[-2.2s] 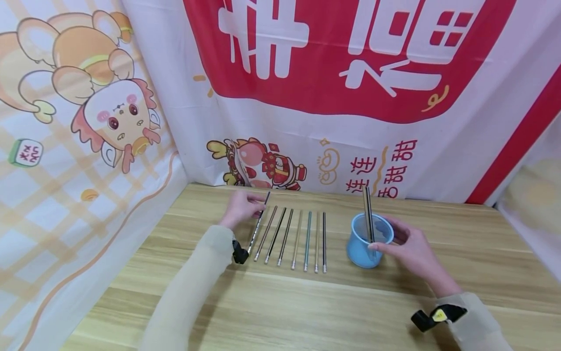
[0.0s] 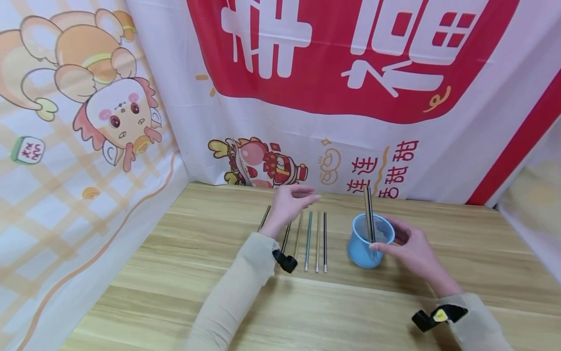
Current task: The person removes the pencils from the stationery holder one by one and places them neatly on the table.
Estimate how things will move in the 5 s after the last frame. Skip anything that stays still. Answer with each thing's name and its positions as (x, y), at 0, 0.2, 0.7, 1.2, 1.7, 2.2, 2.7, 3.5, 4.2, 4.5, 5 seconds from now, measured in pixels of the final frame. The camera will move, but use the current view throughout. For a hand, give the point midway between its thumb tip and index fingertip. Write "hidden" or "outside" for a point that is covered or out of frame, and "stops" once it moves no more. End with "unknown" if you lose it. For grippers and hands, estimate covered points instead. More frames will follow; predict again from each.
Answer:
tan wooden pencil: (368, 214) (368, 214) (368, 214) (368, 214) (369, 213) (364, 211) (351, 195) (303, 185) (272, 198) (261, 202) (252, 202)
left hand: (312, 192) (327, 198) (354, 202) (361, 203) (364, 203) (357, 194) (339, 172) (292, 167) (266, 184) (256, 183) (251, 183)

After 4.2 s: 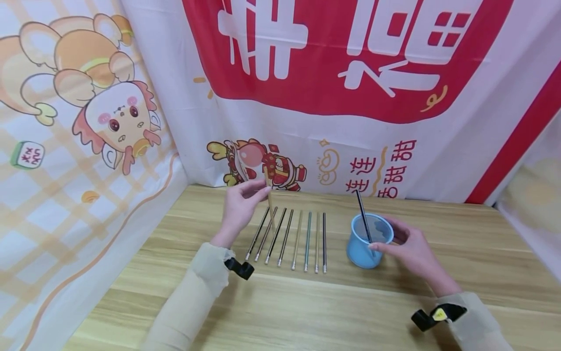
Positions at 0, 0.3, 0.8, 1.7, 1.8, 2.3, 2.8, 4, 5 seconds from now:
tan wooden pencil: (270, 199) (259, 203) (251, 203) (248, 226) (248, 227) stops
left hand: (265, 185) (254, 185) (250, 184) (253, 208) (253, 211) (252, 215) (255, 200) (344, 203) (359, 209)

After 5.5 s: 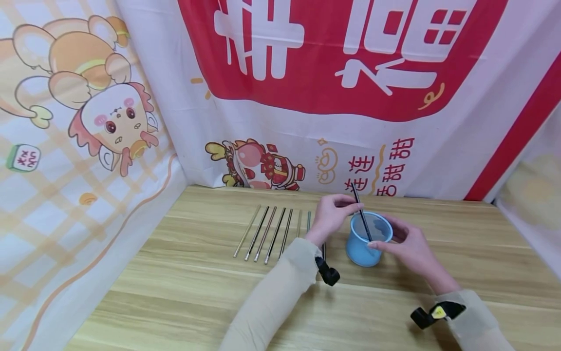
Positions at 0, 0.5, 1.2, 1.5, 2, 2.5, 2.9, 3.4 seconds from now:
black pencil: (361, 212) (356, 202) (335, 191) (322, 190) (302, 190) (274, 194) (258, 196) (239, 205)
left hand: (356, 202) (348, 190) (324, 179) (312, 178) (292, 180) (269, 184) (255, 185) (242, 192)

